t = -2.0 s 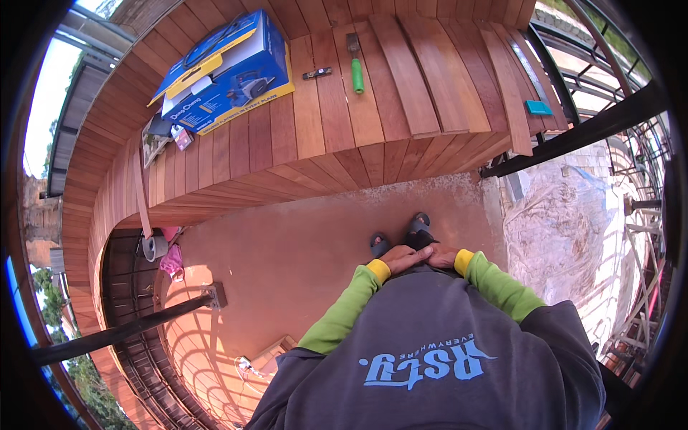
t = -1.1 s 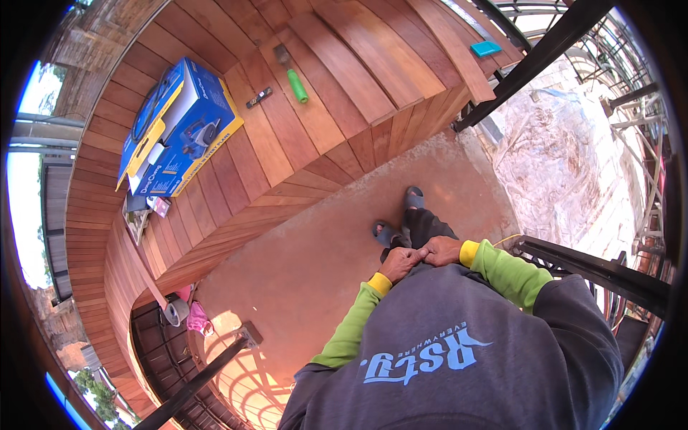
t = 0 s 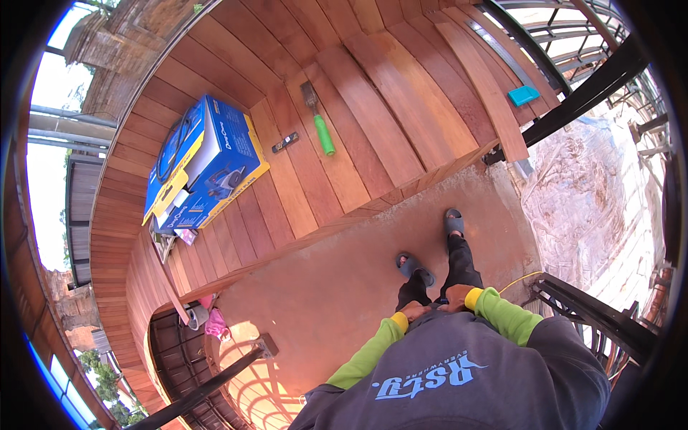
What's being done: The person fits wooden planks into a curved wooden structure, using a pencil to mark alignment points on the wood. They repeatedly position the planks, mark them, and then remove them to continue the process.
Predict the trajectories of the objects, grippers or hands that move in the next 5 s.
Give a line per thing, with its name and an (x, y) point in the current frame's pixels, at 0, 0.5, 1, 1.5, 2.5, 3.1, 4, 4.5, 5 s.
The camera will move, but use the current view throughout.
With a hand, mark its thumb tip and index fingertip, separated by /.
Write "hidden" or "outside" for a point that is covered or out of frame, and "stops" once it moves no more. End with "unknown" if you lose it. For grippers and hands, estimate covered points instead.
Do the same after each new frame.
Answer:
narrow light reddish wooden plank: (486, 88) (486, 88) (486, 88) (486, 88) (486, 88) (483, 83) (482, 84) (492, 80) (478, 70)
reddish-brown wooden plank: (376, 111) (376, 111) (376, 111) (376, 111) (390, 97) (403, 99) (427, 99) stops
short blue pencil: hidden hidden (501, 245) (528, 183) (529, 159) (522, 156) (521, 156) (533, 157) (529, 143)
left hand: (430, 310)/(423, 317) (457, 308)/(460, 315) (479, 283)/(461, 301) (481, 229)/(477, 252) (420, 110)/(384, 91) (430, 94)/(394, 85) (451, 89)/(421, 78) (458, 118)/(437, 107) (473, 158)/(462, 118)
right hand: (439, 311)/(452, 303) (469, 314)/(482, 310) (495, 245)/(494, 253) (519, 174)/(511, 180) (517, 149)/(515, 159) (511, 153)/(508, 163) (512, 152)/(508, 163) (524, 147)/(517, 155) (518, 133)/(510, 144)

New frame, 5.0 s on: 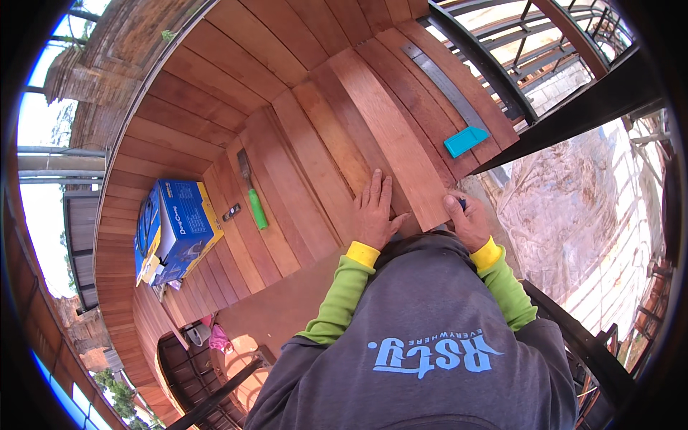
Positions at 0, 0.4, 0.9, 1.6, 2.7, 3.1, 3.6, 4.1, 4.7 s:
narrow light reddish wooden plank: (391, 137) (367, 140) (354, 152) (360, 142) stops
short blue pencil: (461, 204) (429, 194) (412, 225) (423, 210) (420, 209) (423, 209) stops
left hand: (404, 216)/(388, 178) (361, 173)/(365, 166) (352, 174)/(354, 167) (363, 159)/(363, 158) (357, 157)/(351, 157) (373, 175)/(364, 181) stops
right hand: (446, 198)/(440, 205) (416, 189)/(414, 202) (397, 226)/(404, 235) (411, 209)/(411, 217) stops

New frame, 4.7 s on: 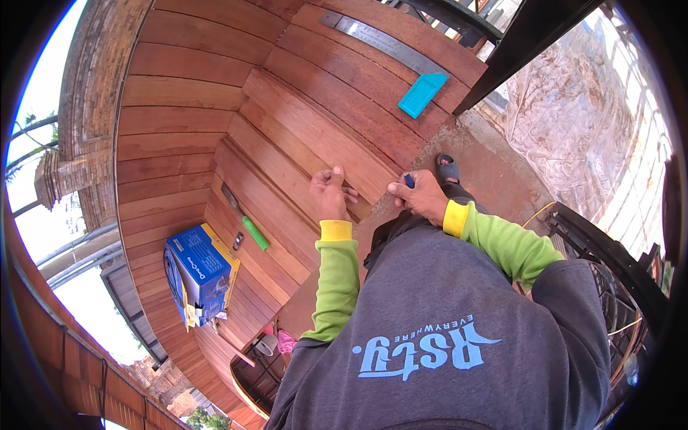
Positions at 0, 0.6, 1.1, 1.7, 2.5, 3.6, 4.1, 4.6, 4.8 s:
short blue pencil: (409, 181) (407, 180) (406, 179) (407, 180) (408, 191) (408, 187) (413, 186) (410, 138) (372, 119)
left hand: (338, 165)/(336, 173) (338, 163)/(337, 172) (338, 164)/(337, 174) (338, 163)/(336, 172) (279, 81)/(261, 101) (275, 81)/(261, 100) (336, 145)/(288, 106) stops
right hand: (389, 186)/(398, 197) (389, 185)/(398, 195) (390, 186)/(400, 196) (390, 187)/(399, 197) (390, 195)/(400, 205) (391, 193)/(396, 201) (395, 191)/(403, 200) (396, 113)/(385, 124) (357, 99)/(355, 108)

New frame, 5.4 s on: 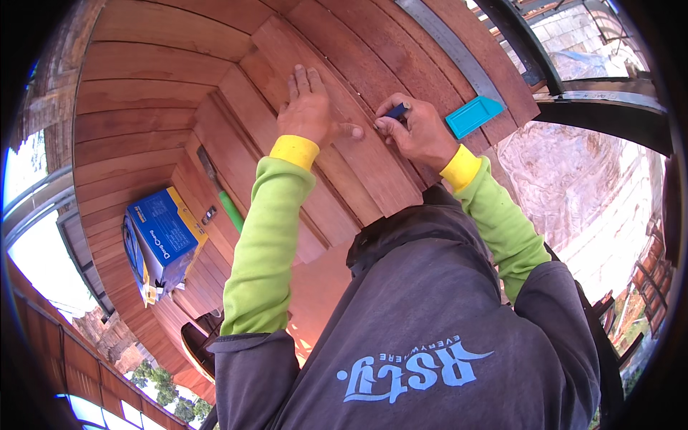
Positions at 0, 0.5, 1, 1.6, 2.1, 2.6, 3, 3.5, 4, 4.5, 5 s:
short blue pencil: (393, 113) (435, 188) (424, 172) (432, 157) (433, 191) (435, 198) (418, 164) (441, 198) (366, 93) (304, 20) (305, 19)
right hand: (378, 121)/(384, 121) (421, 195)/(423, 190) (413, 180)/(415, 174) (418, 166)/(419, 163) (421, 195)/(422, 189) (424, 203)/(427, 197) (409, 174)/(410, 168) (430, 204)/(429, 195) (358, 102)/(360, 99) (297, 31)/(307, 31) (299, 31)/(312, 31)

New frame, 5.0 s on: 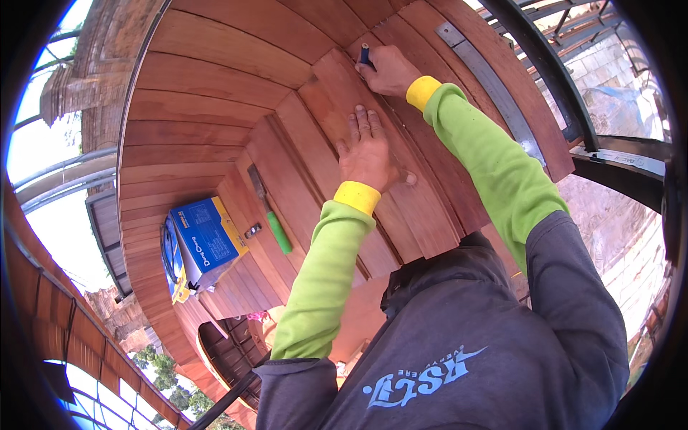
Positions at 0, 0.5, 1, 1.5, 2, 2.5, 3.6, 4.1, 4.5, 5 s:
narrow light reddish wooden plank: (388, 153) (388, 155) (389, 156) (391, 156) (390, 156) hidden (390, 152) (357, 174) (314, 260) (331, 307)
short blue pencil: (364, 56) (447, 193) (356, 53) (463, 220) (444, 188) (360, 57) (528, 258) (534, 258) (467, 238) (418, 198)
right hand: (359, 68)/(370, 69) (438, 200)/(442, 196) (351, 64)/(360, 63) (453, 226)/(456, 221) (437, 195)/(441, 191) (354, 69)/(366, 70) (523, 255)/(515, 252) (530, 253)/(524, 243) (477, 236)/(460, 222) (431, 183)/(401, 185)

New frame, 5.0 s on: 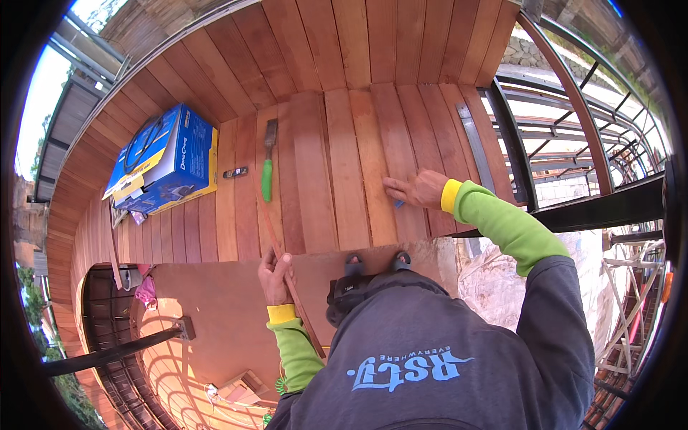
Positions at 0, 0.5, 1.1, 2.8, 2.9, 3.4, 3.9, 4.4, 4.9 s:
narrow light reddish wooden plank: (284, 269) (275, 253) (266, 236) (331, 202) (336, 198) (389, 178) (403, 169) (399, 163) (397, 159)
reddish-brown wooden plank: (400, 163) (371, 153) (424, 127) (399, 162) (399, 162) (398, 159) (398, 159) hidden hidden
short blue pencil: (399, 203) (379, 151) (411, 77) (439, 242) (438, 243) (423, 271) (431, 249) (429, 242) (428, 238)
left hand: (288, 255)/(284, 246) (282, 246)/(277, 240) (272, 230)/(267, 216) (347, 197)/(336, 184) (352, 192)/(340, 180) (401, 159)/(378, 153) (409, 148)/(383, 147) (407, 143)/(385, 143) (403, 137)/(380, 141)
right hand: (413, 195)/(391, 188) (386, 162)/(370, 123) (402, 90)/(432, 92) (429, 233)/(422, 250) (429, 233)/(422, 250) (411, 265)/(408, 275) (421, 244)/(416, 255) (420, 238)/(413, 248) (419, 233)/(412, 243)

